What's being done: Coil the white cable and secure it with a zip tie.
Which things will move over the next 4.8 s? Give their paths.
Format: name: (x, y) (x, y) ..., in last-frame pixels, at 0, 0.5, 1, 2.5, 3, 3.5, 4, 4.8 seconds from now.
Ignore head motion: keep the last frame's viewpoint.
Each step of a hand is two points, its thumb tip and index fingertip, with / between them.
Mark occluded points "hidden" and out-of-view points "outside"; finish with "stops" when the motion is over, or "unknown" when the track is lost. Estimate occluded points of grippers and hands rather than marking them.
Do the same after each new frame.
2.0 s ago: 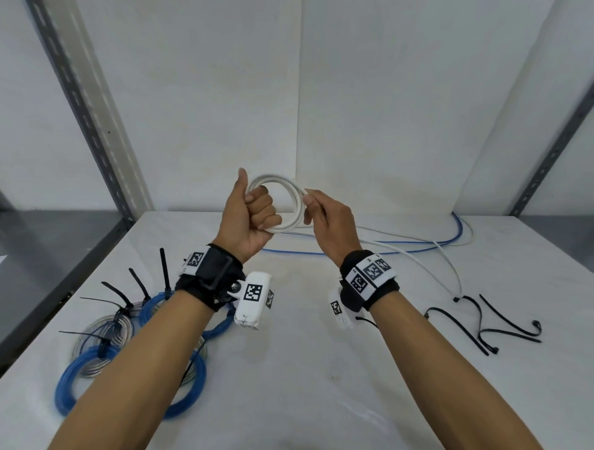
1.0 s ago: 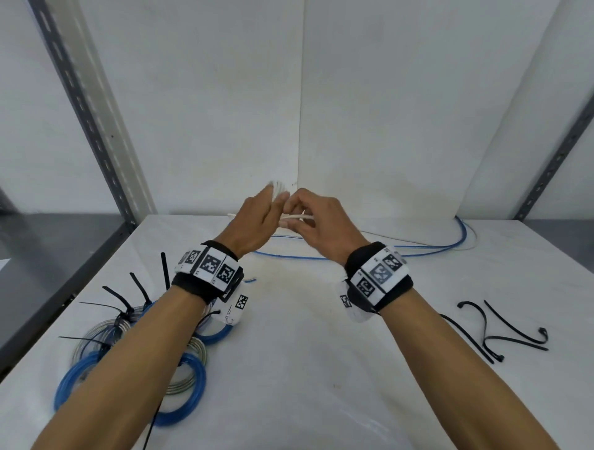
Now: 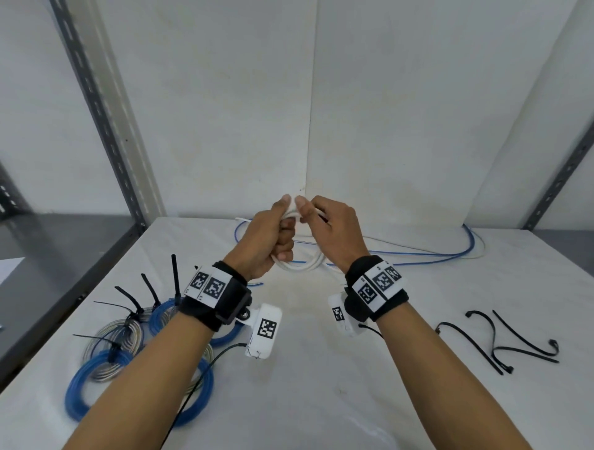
white cable: (299, 241) (248, 183) (259, 193) (286, 227) (289, 220) (294, 235) (291, 250) (311, 249)
left hand: (276, 191)/(271, 218) (215, 164)/(228, 177) (233, 176)/(245, 191) (259, 188)/(262, 221) (256, 185)/(268, 217) (269, 192)/(271, 224) (279, 202)/(275, 236) (284, 222)/(297, 225)
right hand: (305, 198)/(316, 225) (296, 221)/(300, 227) (290, 220)/(288, 220) (318, 204)/(314, 203) (314, 205)/(307, 199) (306, 218)/(299, 215) (302, 215)/(296, 203) (318, 201)/(332, 228)

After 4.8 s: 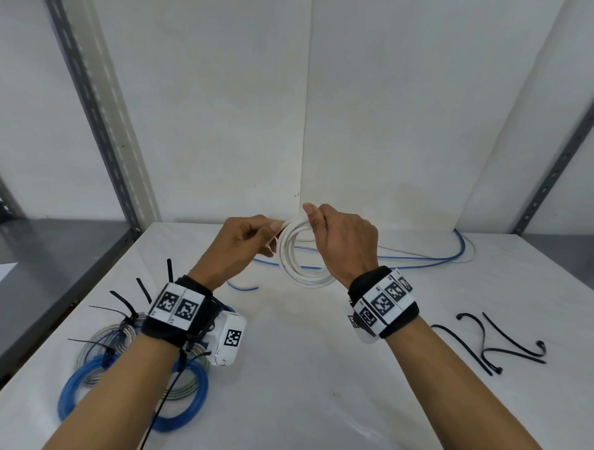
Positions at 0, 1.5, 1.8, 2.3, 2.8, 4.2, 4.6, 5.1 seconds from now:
white cable: (304, 253) (298, 267) (289, 246) (279, 262) (285, 253) (299, 266) (298, 263) (300, 271)
left hand: (278, 227)/(291, 229) (291, 215)/(270, 248) (267, 208)/(270, 235) (274, 213)/(259, 250) (271, 209)/(273, 244) (287, 235)/(295, 260) (280, 229)/(274, 254) (280, 231)/(290, 258)
right hand: (311, 206)/(325, 232) (303, 210)/(313, 228) (306, 223)/(298, 210) (336, 191)/(350, 219) (286, 227)/(294, 232) (309, 222)/(312, 244) (309, 226)/(308, 233) (304, 239)/(301, 248)

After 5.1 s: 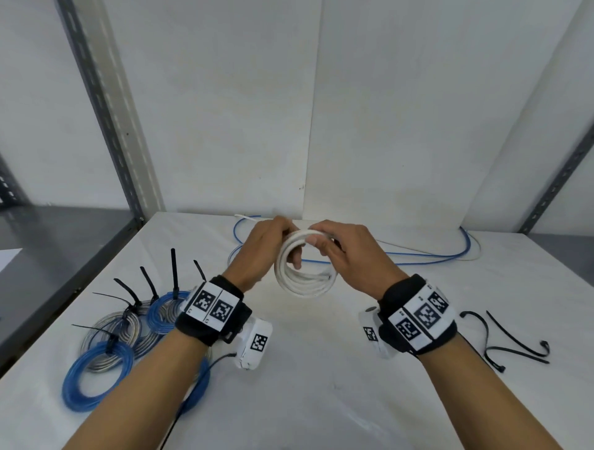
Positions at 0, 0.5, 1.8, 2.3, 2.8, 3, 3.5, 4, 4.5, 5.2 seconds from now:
white cable: (305, 264) (303, 261) (352, 280) (337, 268) (315, 256) (314, 257) (317, 263) (318, 262) (323, 263) (332, 277)
black zip tie: (476, 353) (476, 353) (437, 326) (399, 302) (335, 241) (324, 242) (333, 234) (323, 243) (330, 250) (348, 247)
left hand: (286, 223)/(296, 251) (291, 221)/(284, 242) (335, 244)/(336, 269) (316, 239)/(320, 260) (295, 230)/(305, 230) (296, 229)/(307, 226) (308, 232)/(322, 236) (313, 230)/(324, 235) (324, 239)/(331, 246) (327, 243)/(345, 244)
right hand: (310, 232)/(307, 240) (317, 226)/(309, 224) (448, 331)/(450, 318) (382, 284)/(390, 279) (328, 257)/(323, 267) (326, 252)/(318, 258) (335, 241)/(323, 257) (334, 242)/(328, 268) (338, 233)/(336, 245) (356, 220)/(354, 226)

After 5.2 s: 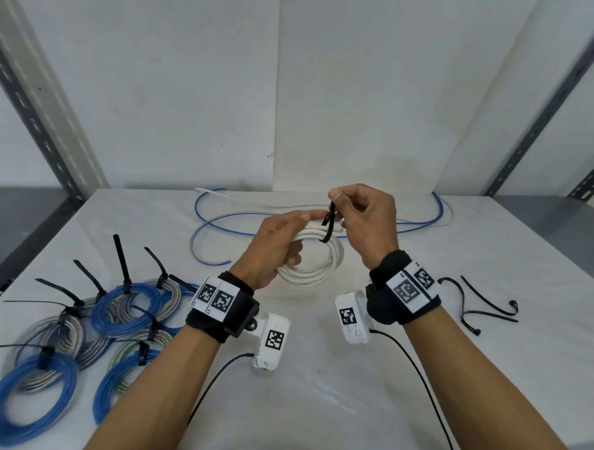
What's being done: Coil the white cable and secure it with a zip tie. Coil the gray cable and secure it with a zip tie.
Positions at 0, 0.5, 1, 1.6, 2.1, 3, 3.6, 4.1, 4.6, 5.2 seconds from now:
white cable: (310, 256) (311, 258) (309, 262) (309, 267) (281, 246) (224, 327) (216, 348) stops
black zip tie: (329, 223) (330, 216) (324, 216) (320, 219) (278, 205) (222, 273) (213, 294) hidden hidden hidden
translucent gray-blue cable: (260, 213) (260, 213) (260, 213) (260, 213) (260, 213) (260, 213) (260, 213) (286, 235) (345, 175) (333, 163)
left hand: (303, 217)/(323, 217) (314, 217)/(323, 230) (323, 216)/(317, 236) (320, 223)/(311, 242) (275, 185)/(277, 211) (215, 311)/(207, 315) (200, 251)/(203, 260) (276, 235)/(270, 209) (278, 146)/(284, 166) (242, 163)/(258, 174)
right hand: (335, 190)/(333, 197) (339, 182)/(336, 189) (336, 184)/(330, 187) (330, 185)/(324, 189) (287, 232)/(285, 233) (240, 304)/(247, 303) (254, 259)/(260, 258) (289, 234)/(287, 230) (363, 207)/(369, 217) (368, 225)/(389, 205)

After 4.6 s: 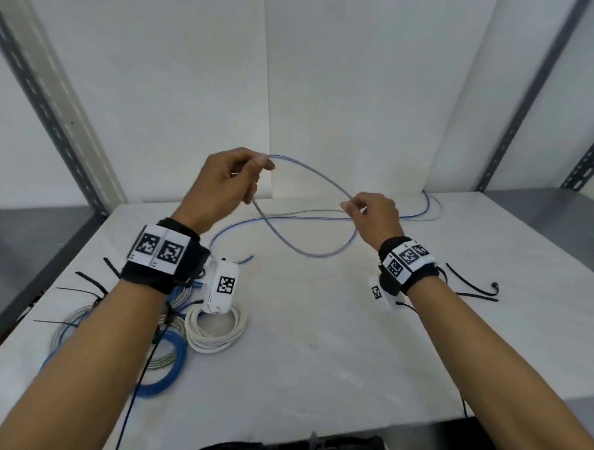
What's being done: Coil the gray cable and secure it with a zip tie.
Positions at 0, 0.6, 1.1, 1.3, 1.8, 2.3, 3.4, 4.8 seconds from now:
translucent gray-blue cable: (311, 171) (303, 163) (300, 164) (315, 162) (287, 206) (274, 202) (269, 187) (254, 184)
left hand: (260, 153)/(268, 169) (236, 170)/(250, 178) (257, 192)/(254, 183) (267, 198)/(270, 188) (277, 209)/(281, 198) (262, 211)/(263, 203) (258, 187)/(260, 179) (236, 174)/(240, 193)
right hand: (344, 202)/(350, 211) (346, 216)/(364, 198) (359, 176)/(353, 172) (311, 184)/(301, 177) (286, 203)/(291, 189) (307, 194)/(310, 201) (289, 186)/(291, 183) (278, 191)/(278, 183)

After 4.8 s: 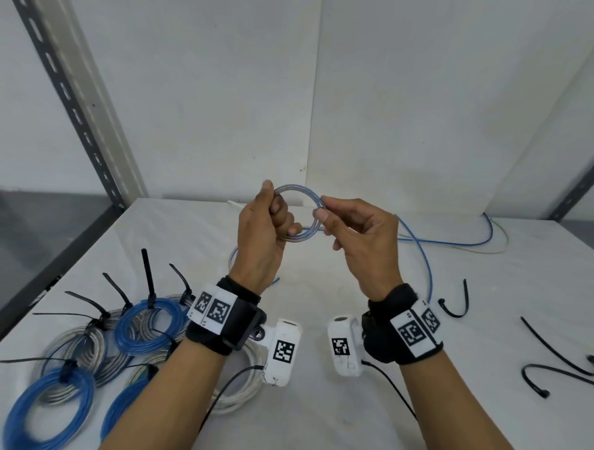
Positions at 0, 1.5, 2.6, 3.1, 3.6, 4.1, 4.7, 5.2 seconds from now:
translucent gray-blue cable: (298, 213) (300, 218) (317, 232) (314, 214) (308, 211) (308, 215) (316, 255) (308, 221)
left hand: (270, 185)/(273, 212) (279, 180)/(283, 214) (312, 205)/(312, 231) (301, 192)/(307, 218) (280, 180)/(289, 209) (287, 182)/(289, 211) (319, 228)/(313, 240) (297, 193)/(302, 206)
right hand: (321, 214)/(323, 203) (326, 211)/(322, 196) (336, 212)/(326, 205) (343, 205)/(341, 207) (337, 204)/(329, 194) (337, 208)/(330, 194) (331, 228)/(320, 221) (334, 206)/(330, 197)

